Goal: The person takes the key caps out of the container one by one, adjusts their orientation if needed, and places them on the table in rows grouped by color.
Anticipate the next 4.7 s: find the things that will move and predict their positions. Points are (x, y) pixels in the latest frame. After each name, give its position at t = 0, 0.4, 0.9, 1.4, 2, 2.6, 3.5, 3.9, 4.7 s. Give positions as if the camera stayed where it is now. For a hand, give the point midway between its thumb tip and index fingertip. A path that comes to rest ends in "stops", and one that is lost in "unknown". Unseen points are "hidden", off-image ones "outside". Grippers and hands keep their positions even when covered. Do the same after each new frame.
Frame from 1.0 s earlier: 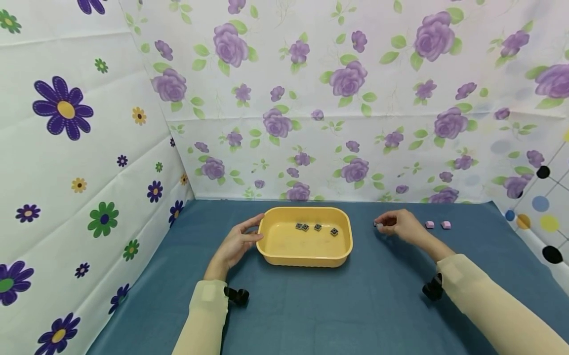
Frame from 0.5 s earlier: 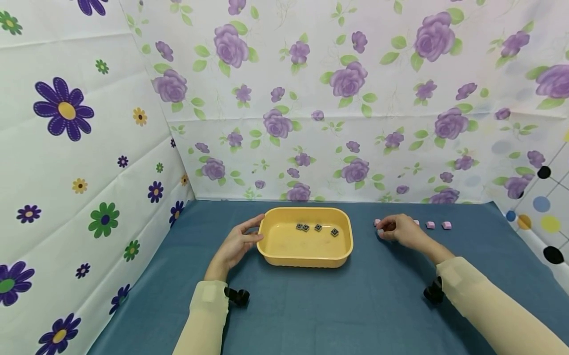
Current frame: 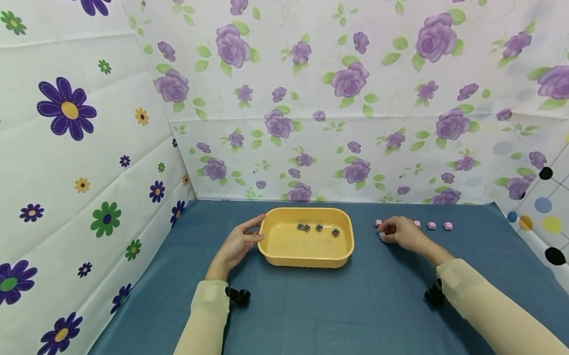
gray key cap: (300, 227) (300, 227) (300, 227) (300, 227) (300, 227) (300, 227) (299, 229) (295, 233) (293, 237)
right hand: (374, 234) (375, 226) (364, 205) (339, 202) (312, 209) (300, 215) (294, 223) (291, 227) (288, 236)

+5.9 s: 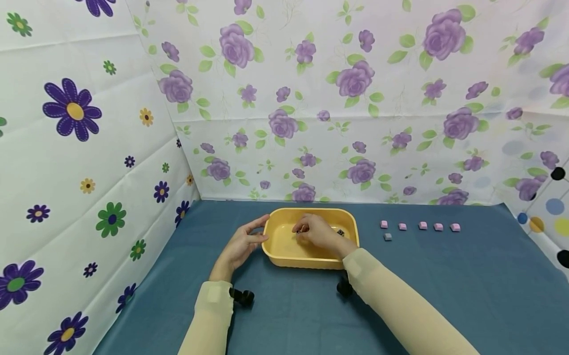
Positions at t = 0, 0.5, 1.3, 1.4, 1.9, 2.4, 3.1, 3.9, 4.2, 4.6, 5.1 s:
gray key cap: (297, 236) (297, 234) (299, 229) (299, 229) (300, 229) (301, 228) (303, 219) (331, 207) (348, 207) (370, 211) (396, 220)
right hand: (291, 233) (291, 231) (292, 228) (292, 227) (293, 228) (293, 227) (295, 218) (323, 206) (339, 206) (361, 210) (386, 218)

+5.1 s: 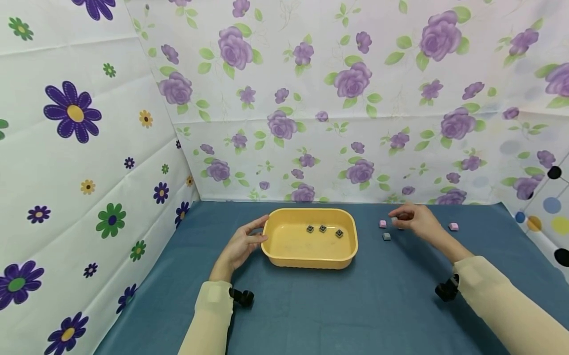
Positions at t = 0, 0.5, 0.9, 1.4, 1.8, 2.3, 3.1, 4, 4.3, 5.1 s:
gray key cap: (395, 220) (401, 229) (402, 235) stops
right hand: (385, 217) (391, 225) (393, 232) (392, 234) (390, 235) (393, 235) (396, 234) (382, 207) (362, 199) (335, 203)

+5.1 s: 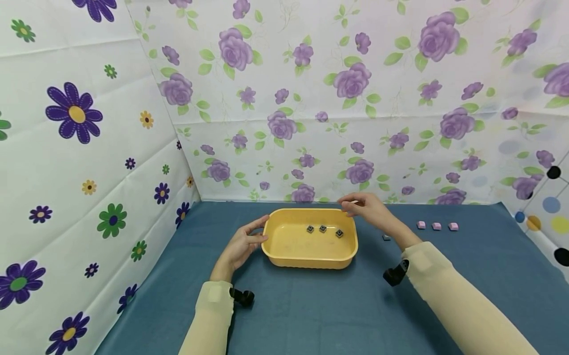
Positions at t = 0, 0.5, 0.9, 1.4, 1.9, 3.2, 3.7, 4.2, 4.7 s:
gray key cap: (309, 229) (309, 229) (309, 229) (309, 229) (309, 229) (304, 236) (304, 239) (304, 229) (307, 224)
right hand: (335, 203) (323, 207) (320, 211) (313, 214) (306, 219) (299, 231) (297, 239) (298, 229) (301, 223)

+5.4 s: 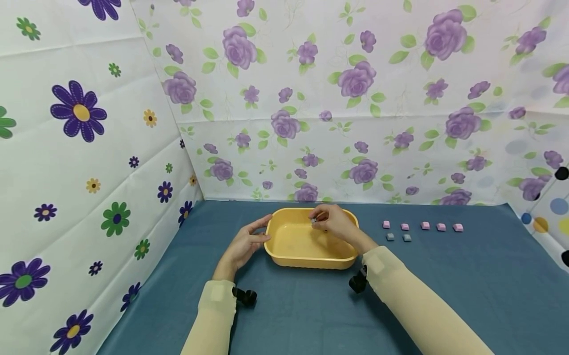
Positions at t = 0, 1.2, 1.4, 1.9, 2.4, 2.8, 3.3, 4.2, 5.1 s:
gray key cap: (314, 221) (321, 218) (323, 217) (327, 215) (333, 213) (338, 212) (347, 209) (368, 206) (401, 215)
right hand: (307, 220) (314, 215) (315, 215) (320, 215) (325, 212) (329, 211) (337, 210) (358, 206) (390, 213)

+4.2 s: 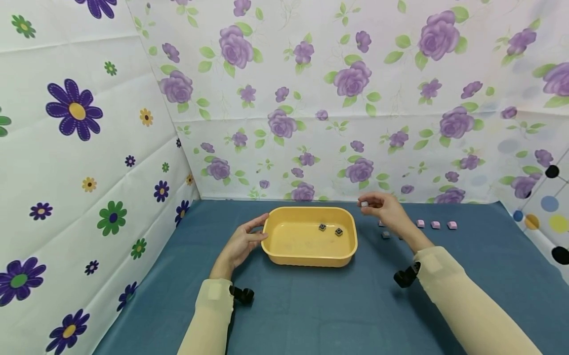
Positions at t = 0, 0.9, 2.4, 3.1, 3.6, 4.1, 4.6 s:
gray key cap: (364, 204) (396, 213) (422, 232) stops
right hand: (354, 204) (386, 212) (412, 228) (412, 232) (414, 228) (401, 211) (382, 205)

